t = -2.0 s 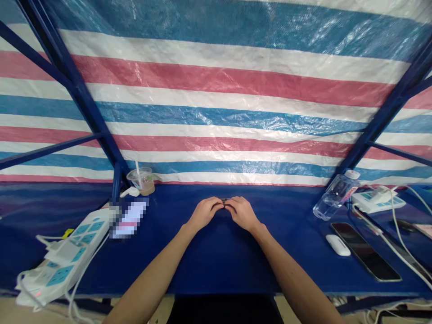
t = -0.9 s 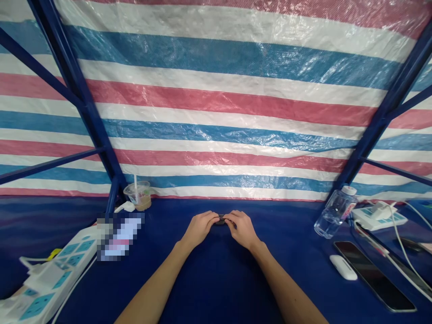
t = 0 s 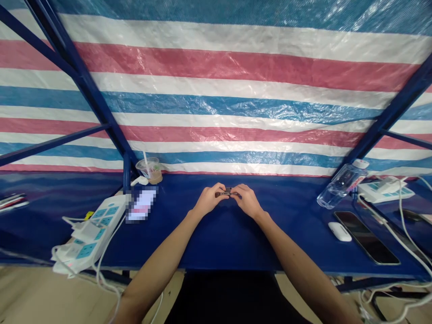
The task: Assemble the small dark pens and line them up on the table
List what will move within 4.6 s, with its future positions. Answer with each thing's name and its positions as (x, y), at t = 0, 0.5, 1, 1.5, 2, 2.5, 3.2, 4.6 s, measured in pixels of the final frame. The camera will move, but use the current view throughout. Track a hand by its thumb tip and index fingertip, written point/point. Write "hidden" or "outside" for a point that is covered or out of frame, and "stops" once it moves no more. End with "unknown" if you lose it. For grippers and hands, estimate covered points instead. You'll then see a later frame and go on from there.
left hand: (228, 196)/(226, 192) (227, 190)/(229, 192) (231, 197)/(229, 190) (228, 193)/(227, 193) (226, 190)/(226, 198) stops
right hand: (232, 194)/(230, 196) (235, 192)/(232, 193) (235, 194)/(233, 195) (234, 193)/(233, 196) (235, 192)/(234, 193) (235, 193)/(234, 194) (232, 189)/(238, 191) (253, 174)/(240, 184)

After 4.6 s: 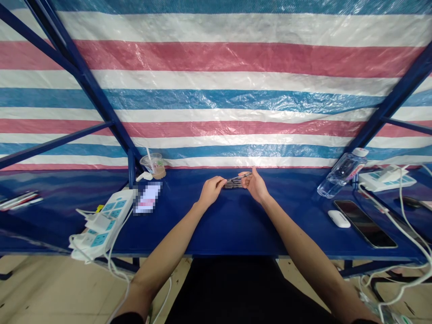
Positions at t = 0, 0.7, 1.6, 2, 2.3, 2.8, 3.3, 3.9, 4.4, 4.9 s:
left hand: (225, 180)/(226, 184) (226, 182)/(227, 179) (228, 190)/(227, 188) (228, 189)/(227, 189) (226, 182)/(227, 183) stops
right hand: (253, 165)/(240, 176) (248, 174)/(243, 175) (246, 177)/(240, 176) (244, 175)/(240, 175) (231, 186)/(231, 183) (236, 183)/(233, 183) stops

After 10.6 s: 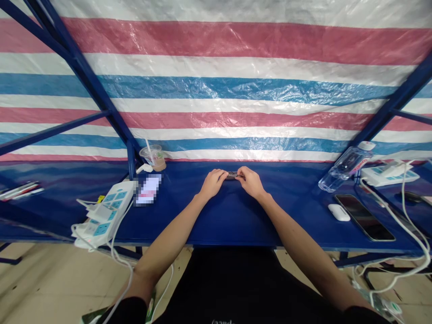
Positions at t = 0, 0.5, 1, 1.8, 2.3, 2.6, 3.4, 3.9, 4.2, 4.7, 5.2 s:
left hand: (227, 173)/(229, 177) (228, 175)/(229, 176) (229, 175)/(228, 182) (228, 174)/(227, 183) (219, 169)/(220, 177) (222, 170)/(223, 178) (223, 172)/(224, 175) (223, 174)/(224, 172) (223, 174)/(223, 171) (228, 179)/(231, 176) (227, 180)/(231, 179)
right hand: (237, 176)/(236, 176) (236, 177)/(235, 179) (237, 177)/(238, 177) (236, 178)/(235, 181) (248, 161)/(243, 166) (253, 158)/(243, 168) (242, 166)/(240, 169) (241, 173)/(238, 173) (244, 170)/(241, 171) (246, 167)/(244, 167) (245, 168)/(244, 168)

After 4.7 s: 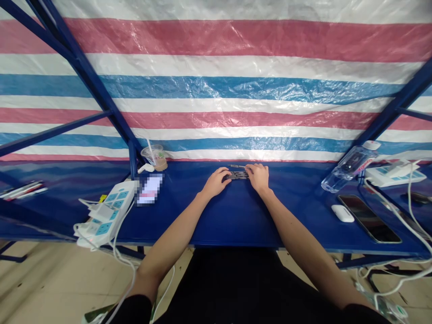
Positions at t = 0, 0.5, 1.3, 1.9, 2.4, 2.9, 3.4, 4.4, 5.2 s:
left hand: (230, 179)/(232, 176) (229, 180)/(233, 179) (235, 181)/(242, 177) (234, 184)/(239, 179) (235, 184)/(239, 175) (235, 184)/(238, 175) (236, 185)/(239, 176) (235, 187)/(236, 186) (233, 174)/(234, 174)
right hand: (248, 167)/(245, 167) (247, 168)/(245, 168) (249, 167)/(247, 163) (244, 172)/(243, 174) (244, 171)/(244, 173) (243, 171)/(242, 175) (242, 172)/(242, 175) (242, 169)/(242, 172) (238, 176)/(232, 173)

